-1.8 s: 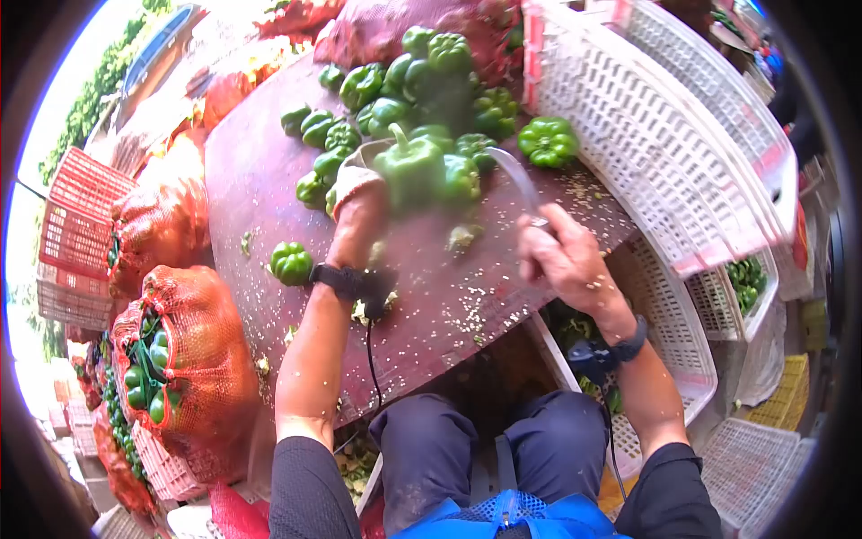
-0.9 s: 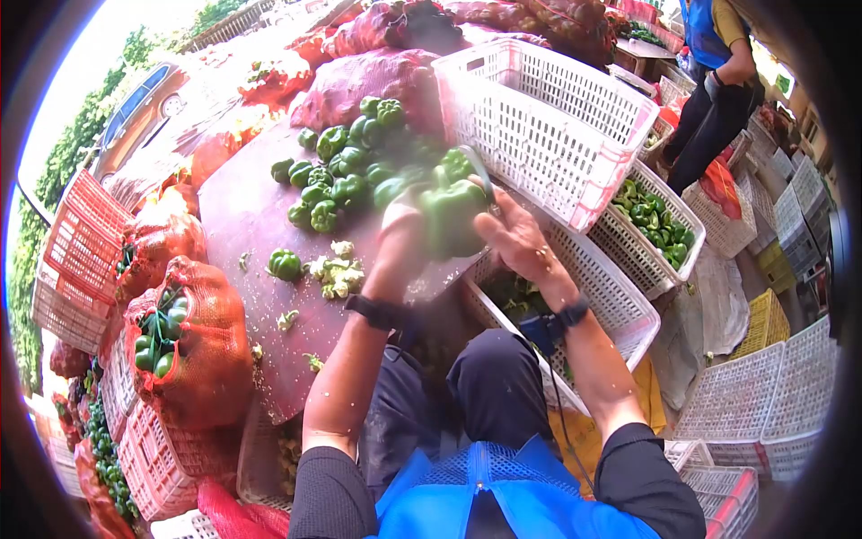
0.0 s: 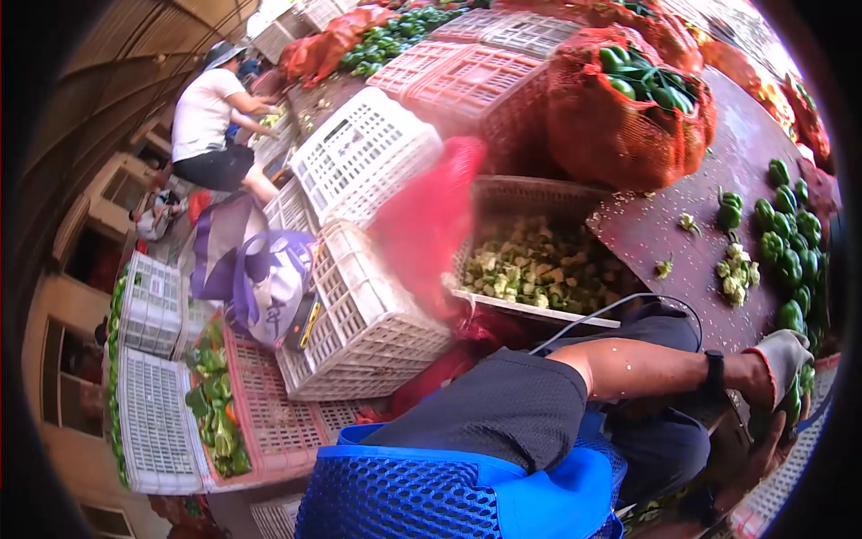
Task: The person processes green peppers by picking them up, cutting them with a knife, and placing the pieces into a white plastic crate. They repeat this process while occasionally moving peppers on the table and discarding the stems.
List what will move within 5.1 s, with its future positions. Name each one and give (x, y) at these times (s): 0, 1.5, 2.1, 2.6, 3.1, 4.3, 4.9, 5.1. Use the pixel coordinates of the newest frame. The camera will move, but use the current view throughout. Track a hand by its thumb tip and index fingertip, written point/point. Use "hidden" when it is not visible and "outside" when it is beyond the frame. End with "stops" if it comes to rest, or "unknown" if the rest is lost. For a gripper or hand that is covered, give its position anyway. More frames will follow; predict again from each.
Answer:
curved knife: hidden (749, 461) (750, 507) (777, 423) (770, 406) (774, 414) (758, 423) (770, 407)
large green bell pepper: (797, 391) (739, 444) (741, 444) hidden hidden hidden hidden hidden
left hand: (782, 393)/(786, 388) (761, 425)/(748, 445) (766, 412)/(757, 442) (753, 422)/(756, 416) (758, 384)/(755, 386) (782, 365)/(782, 357) (792, 340)/(796, 338) (791, 338)/(792, 334)
right hand: (785, 414)/(798, 397) (743, 453)/(755, 450) (749, 479)/(747, 489) (764, 428)/(773, 426) (767, 399)/(772, 399) (756, 423)/(759, 426) (752, 425)/(741, 423) (764, 408)/(751, 407)

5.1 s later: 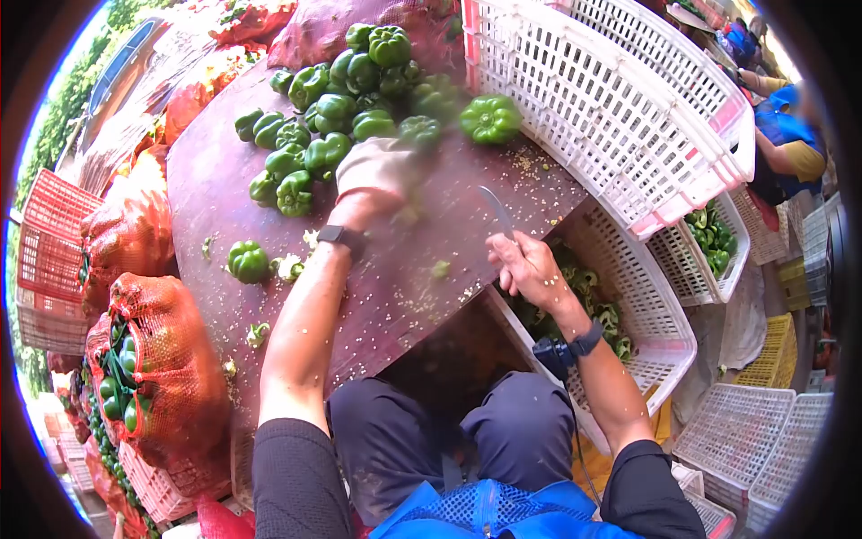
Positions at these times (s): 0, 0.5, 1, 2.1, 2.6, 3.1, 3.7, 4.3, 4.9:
curved knife: (501, 216) (469, 189) (490, 281) (604, 259) (649, 258) hidden hidden hidden hidden
smooth green bell pepper: (387, 164) (383, 164) (406, 169) (544, 282) (563, 290) (517, 252) (549, 278) (580, 256) (607, 256)
left hand: (411, 169)/(408, 163) (387, 149)/(403, 145) (367, 129)/(414, 133) (545, 308)/(527, 229) (559, 253)/(553, 230) (494, 201)/(538, 228) (536, 214)/(553, 241) (559, 223)/(560, 228) (589, 235)/(584, 239)
right hand: (498, 239)/(494, 252) (474, 216)/(465, 239) (507, 292)/(504, 310) (557, 333)/(558, 264) (610, 306)/(602, 270) (638, 330)/(660, 288) (588, 295)/(589, 269) (623, 275)/(624, 266) (634, 265)/(636, 264)

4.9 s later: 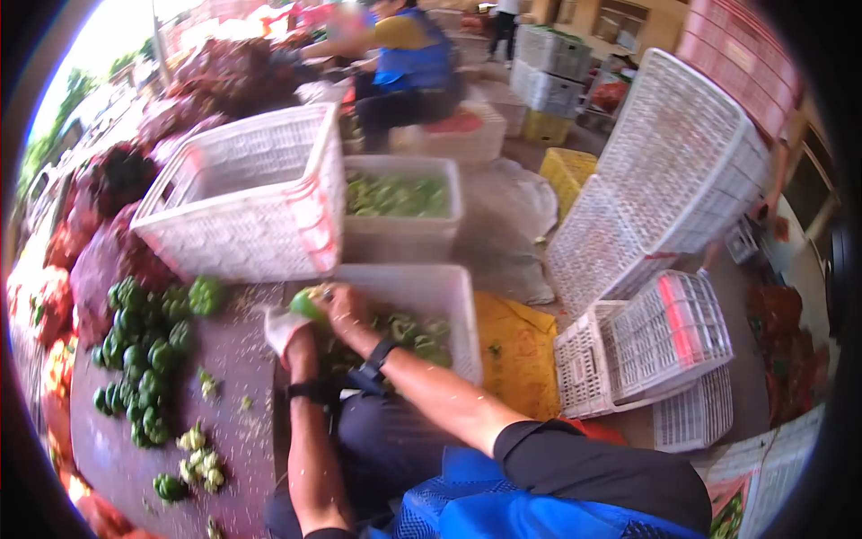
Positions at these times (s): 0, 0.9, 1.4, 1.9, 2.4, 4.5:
curved knife: hidden (280, 303) (257, 319) hidden hidden hidden
bright green lobed bell pepper: (206, 296) (206, 296) (206, 296) (206, 296) (206, 296) (227, 353)
left hand: (291, 305)/(293, 310) (276, 317)/(280, 319) (220, 342)/(223, 344) (165, 461)/(169, 463) (188, 445)/(198, 435) (224, 328)/(219, 320)
right hand: (312, 295)/(321, 291) (285, 337)/(283, 324) (266, 351)/(265, 344) (208, 371)/(200, 353) (244, 353)/(240, 343) (268, 326)/(269, 327)

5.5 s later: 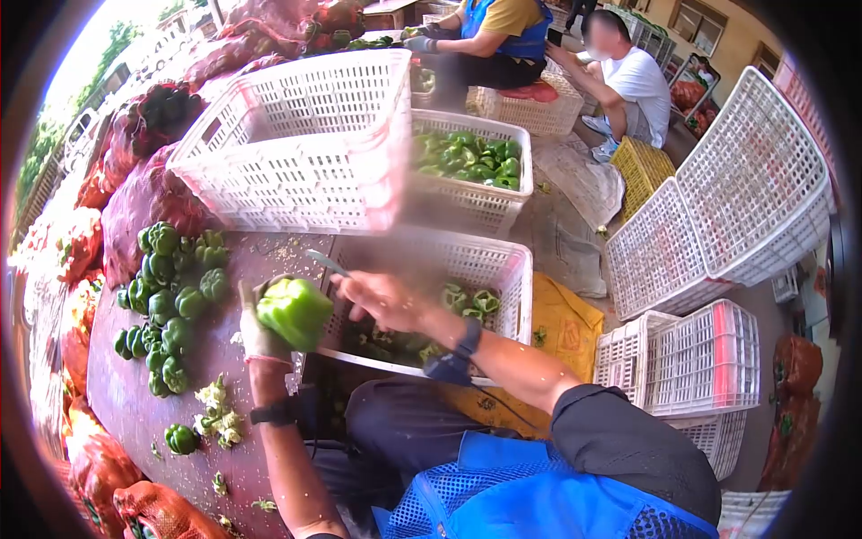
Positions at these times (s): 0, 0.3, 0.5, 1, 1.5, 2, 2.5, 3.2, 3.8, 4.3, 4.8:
curved knife: (331, 265) (328, 255) (323, 279) (347, 269) (347, 260) (346, 252) hidden hidden (384, 245) (314, 254) (277, 304)
bright green lobed bell pepper: (295, 313) (308, 301) (304, 300) (327, 278) (413, 282) (348, 310) (335, 293) (337, 277) (380, 285) (361, 311) (341, 337)
left hand: (240, 282)/(281, 276) (286, 289)/(287, 275) (291, 309)/(290, 294) (317, 300)/(302, 281) (307, 274)/(311, 265) (316, 274)/(321, 263) (320, 277)/(318, 272) (337, 270)/(335, 267) (361, 277)/(349, 265) (312, 282)/(305, 276) (194, 332)/(197, 326)
right hand: (345, 287)/(343, 296) (317, 307)/(312, 262) (314, 327)/(316, 268) (333, 301)/(321, 258) (408, 256)/(373, 265) (350, 276)/(346, 288) (348, 316)/(349, 288) (350, 284)/(355, 270) (378, 277)/(376, 257) (322, 298)/(315, 279) (295, 341)/(299, 316)

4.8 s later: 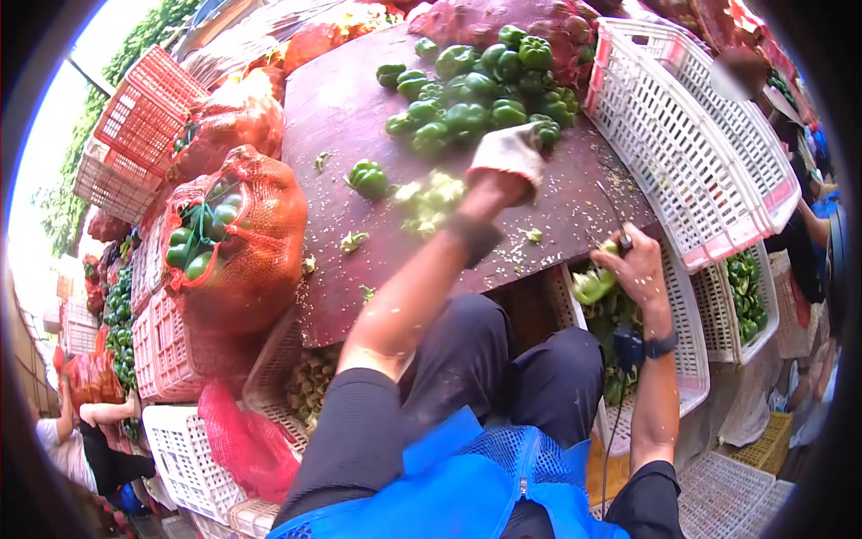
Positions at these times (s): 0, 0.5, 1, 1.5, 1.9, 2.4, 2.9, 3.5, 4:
curved knife: (616, 220) (611, 251) (541, 148) (607, 250) (628, 249) (649, 248) (668, 221) (671, 234) (677, 282)
small dark green bell pepper: (366, 179) (425, 176) (506, 177) (574, 216) (571, 203) (566, 206) (615, 221) (609, 251) (604, 250)
left hand: (535, 147)/(540, 146) (375, 170)/(372, 166) (508, 186)/(518, 170) (571, 222)/(576, 215) (591, 194)/(590, 184) (578, 207)/(587, 198) (618, 238)/(618, 223) (616, 240)/(612, 239) (601, 215)/(616, 234)
right hand: (594, 255)/(617, 247) (603, 277)/(613, 268) (516, 189)/(519, 173) (586, 234)/(601, 202) (622, 245)/(610, 245) (639, 261)/(621, 267) (634, 237)/(651, 205) (626, 257)/(626, 242) (652, 279)/(672, 254)

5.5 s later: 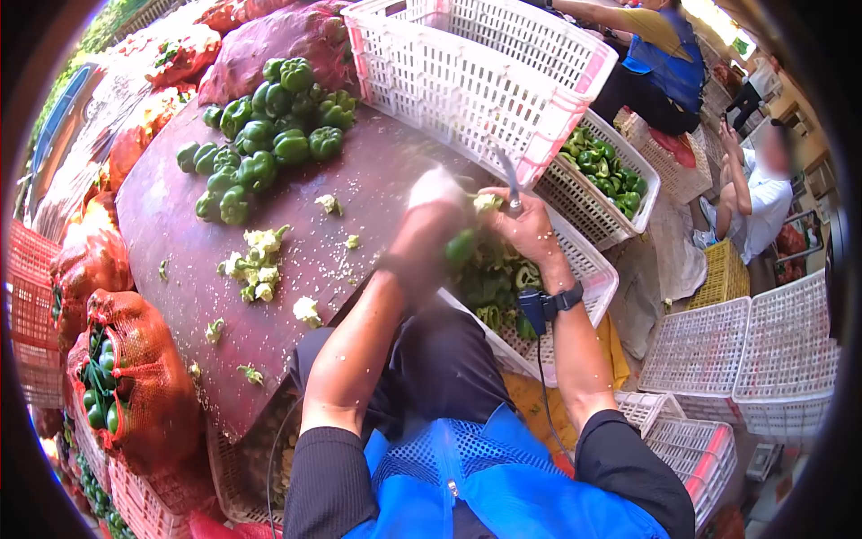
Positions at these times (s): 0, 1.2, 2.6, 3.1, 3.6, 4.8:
curved knife: (510, 179) (439, 224) hidden (430, 189) (467, 175) (452, 191)
ribbed green bell pepper: (236, 205) hidden (386, 194) (405, 197) (426, 209) (431, 192)
left hand: (480, 205)/(464, 188) (238, 184)/(229, 185) (360, 169)/(367, 163) (372, 163)/(411, 171) (426, 203)/(401, 177) (439, 208)/(429, 199)
right hand: (484, 209)/(487, 189) (446, 249)/(446, 232) (407, 225)/(421, 230) (419, 206)/(424, 167) (435, 213)/(430, 194) (443, 197)/(443, 179)

